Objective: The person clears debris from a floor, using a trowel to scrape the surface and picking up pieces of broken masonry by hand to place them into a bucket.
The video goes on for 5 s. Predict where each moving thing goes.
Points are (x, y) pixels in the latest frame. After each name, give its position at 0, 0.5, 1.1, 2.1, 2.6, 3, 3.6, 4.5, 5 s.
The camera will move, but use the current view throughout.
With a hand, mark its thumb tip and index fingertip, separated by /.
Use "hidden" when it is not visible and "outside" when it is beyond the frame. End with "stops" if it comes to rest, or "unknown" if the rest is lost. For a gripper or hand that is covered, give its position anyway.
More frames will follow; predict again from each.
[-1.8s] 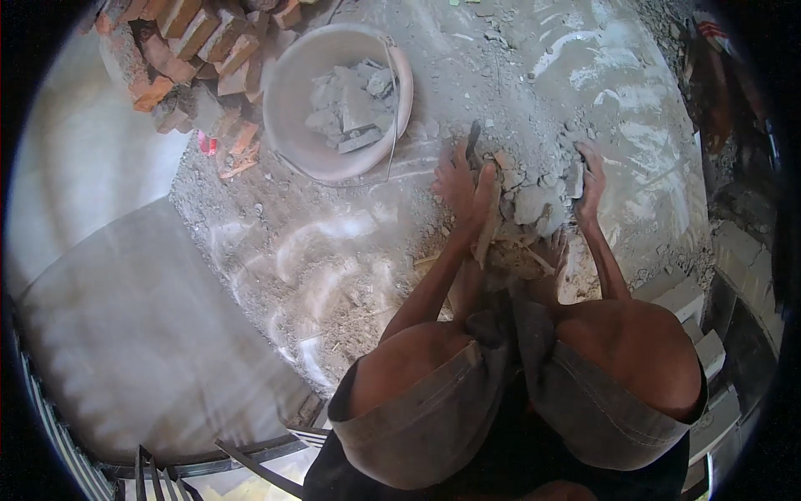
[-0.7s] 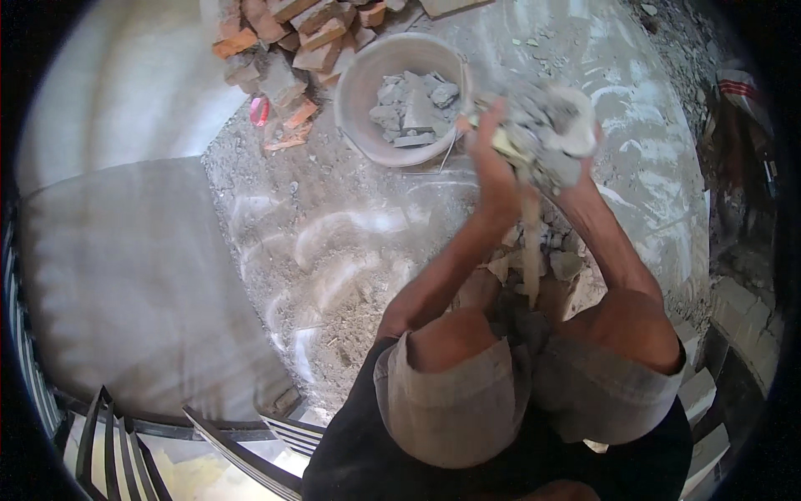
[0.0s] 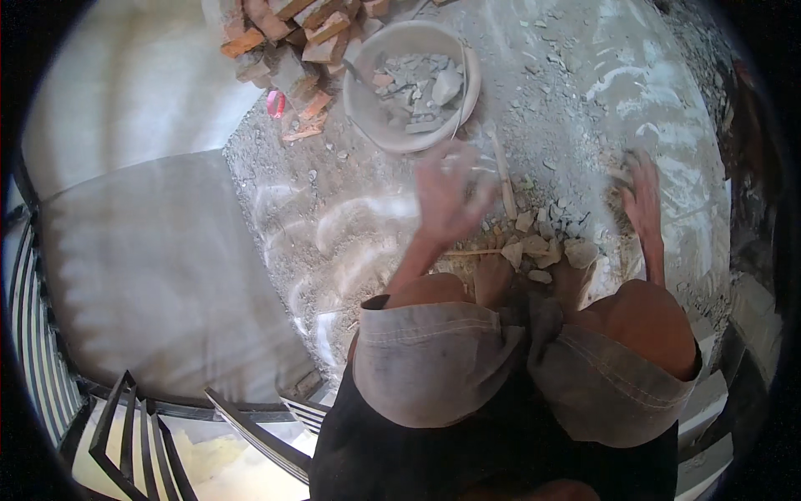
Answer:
flat wooden slat: (503, 173) (503, 173) (503, 173) (413, 128) (365, 110) (363, 85) stops
thin wooden stick: (473, 252) (473, 252) (473, 252) (389, 135) (342, 79) (346, 86) stops
large concrete chunk with fragments: (579, 253) (571, 238) (557, 205) (567, 191) (388, 80) stops
flat pale plaster pieces: hidden hidden hidden hidden (556, 239) (560, 238) (541, 151) (550, 150) (550, 150)
left hand: (490, 184)/(478, 145) (518, 261)/(545, 238) (498, 182)/(470, 150) (542, 162)/(543, 149) (351, 74)/(343, 71) (545, 263)/(558, 244) (511, 198)/(515, 156) (484, 144)/(457, 128) (487, 146)/(458, 134)
right hand: (624, 189)/(625, 157) (589, 209)/(604, 181) (627, 203)/(647, 180) (590, 166)/(576, 146) (438, 53)/(424, 39) (621, 198)/(631, 165) (543, 166)/(549, 134) (572, 64)/(567, 48) (529, 93)/(512, 83)

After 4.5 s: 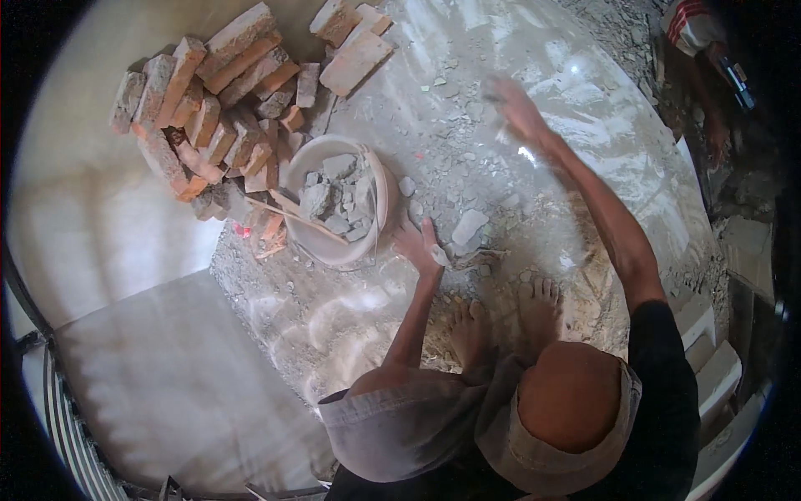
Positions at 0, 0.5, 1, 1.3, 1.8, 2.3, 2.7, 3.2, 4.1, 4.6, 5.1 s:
flat pale plaster pieces: (469, 227) (469, 227) (469, 227) (469, 227) (469, 227) (469, 227) (497, 269) (501, 246) (359, 198) stops
handful of grey mortar crumbs: hidden (458, 180) (487, 202) (508, 199) (360, 161) (353, 179) (353, 179) (353, 179) hidden hidden hidden
left hand: (430, 219)/(403, 210) (434, 218)/(406, 213) (451, 189)/(430, 187) (458, 190)/(465, 184) (297, 168)/(307, 155) (477, 271)/(448, 245) (483, 242)/(463, 227) (476, 230)/(482, 222) (354, 278)/(328, 269) (460, 298)/(437, 273) (463, 265)/(432, 240)
right hand: (489, 106)/(482, 89) (456, 155)/(437, 151) (476, 178)/(458, 174) (514, 178)/(495, 174) (354, 129)/(336, 133) (580, 214)/(577, 184) (518, 231)/(520, 202) (528, 214)/(512, 206) (478, 256)/(461, 239) (505, 289)/(479, 288) (464, 120)/(450, 103)

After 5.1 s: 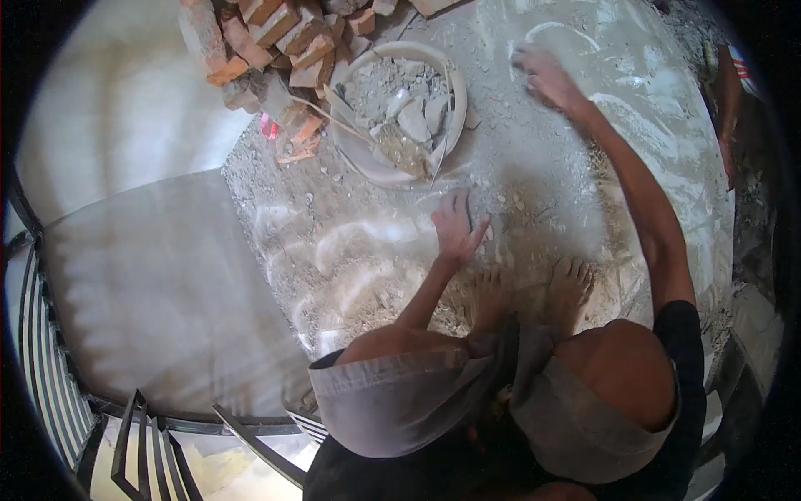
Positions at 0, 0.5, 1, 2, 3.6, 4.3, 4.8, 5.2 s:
handful of cement dust and grit: hidden hidden (527, 193) (478, 115) (381, 102) stops
left hand: (494, 221)/(468, 187) (471, 182)/(452, 174) (491, 172)/(468, 152) (405, 97)/(424, 86) (436, 227)/(417, 205) (441, 215)/(415, 196) (482, 221)/(476, 198) (535, 257)/(542, 235)
right hand: (529, 79)/(518, 58) (525, 178)/(502, 168) (536, 156)/(541, 133) (481, 77)/(434, 80) (510, 307)/(485, 300) (482, 250)/(469, 234) (649, 233)/(673, 220) (661, 245)/(684, 237)

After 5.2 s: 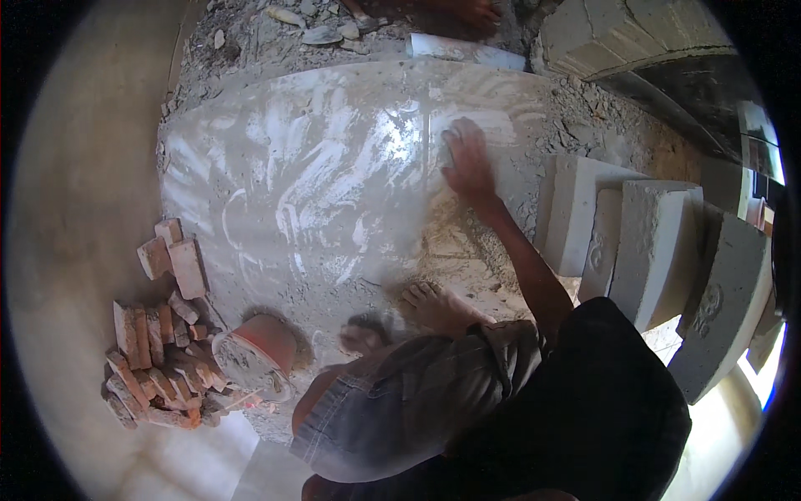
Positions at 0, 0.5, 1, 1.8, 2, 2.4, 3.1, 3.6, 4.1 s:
left hand: (371, 342)/(363, 323) (369, 318)/(363, 307) (361, 301)/(356, 293) (354, 291)/(351, 284) (349, 288)/(344, 281) (326, 285)/(299, 281) (313, 290)/(290, 289) (321, 289)/(297, 288) (315, 294)/(292, 292)
right hand: (451, 164)/(450, 133) (546, 89)/(583, 88) (521, 105)/(546, 83) (488, 128)/(499, 107) (530, 101)/(552, 92) (463, 198)/(467, 167) (496, 173)/(505, 143) (471, 196)/(473, 167) (472, 196)/(469, 163)

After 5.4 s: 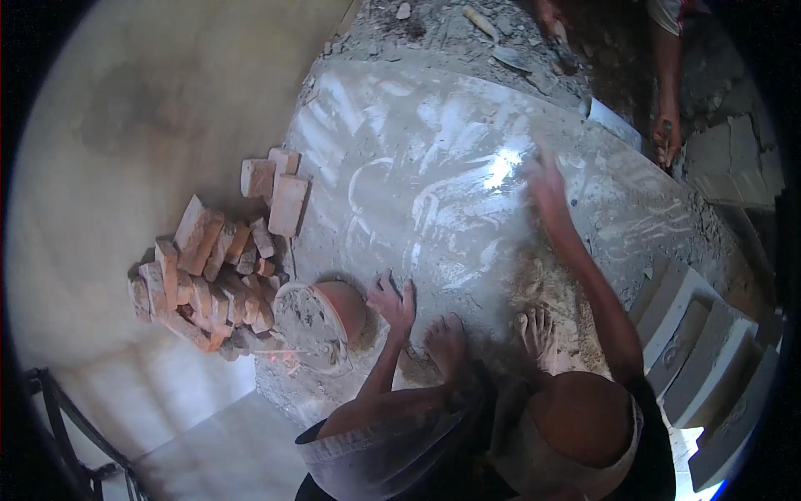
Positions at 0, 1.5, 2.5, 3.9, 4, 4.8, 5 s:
right hand: (524, 180)/(533, 146) (512, 192)/(508, 160) (589, 230)/(587, 208) stops

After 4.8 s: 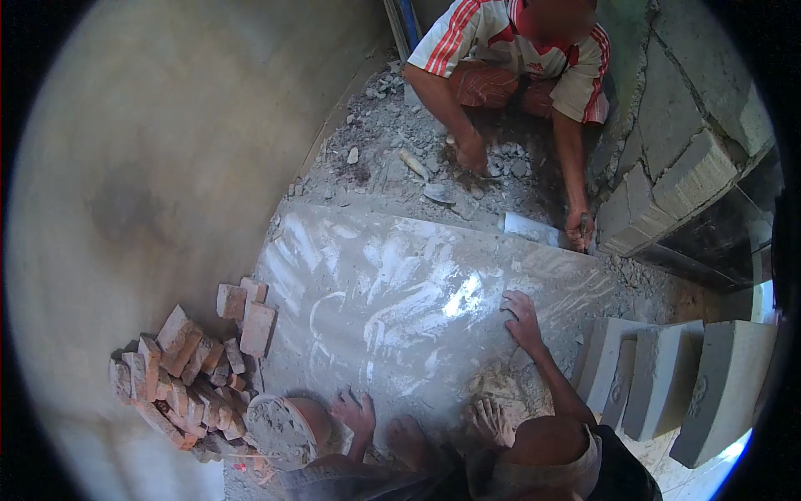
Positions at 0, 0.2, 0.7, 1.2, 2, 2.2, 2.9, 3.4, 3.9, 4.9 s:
right hand: (509, 323)/(506, 309) (509, 322)/(505, 309) (510, 323)/(505, 309) (466, 246)/(475, 225) (401, 187)/(409, 195) (395, 194)/(405, 196) (398, 193)/(403, 195) (398, 205)/(407, 192) (449, 304)/(444, 281) (479, 308)/(477, 288)

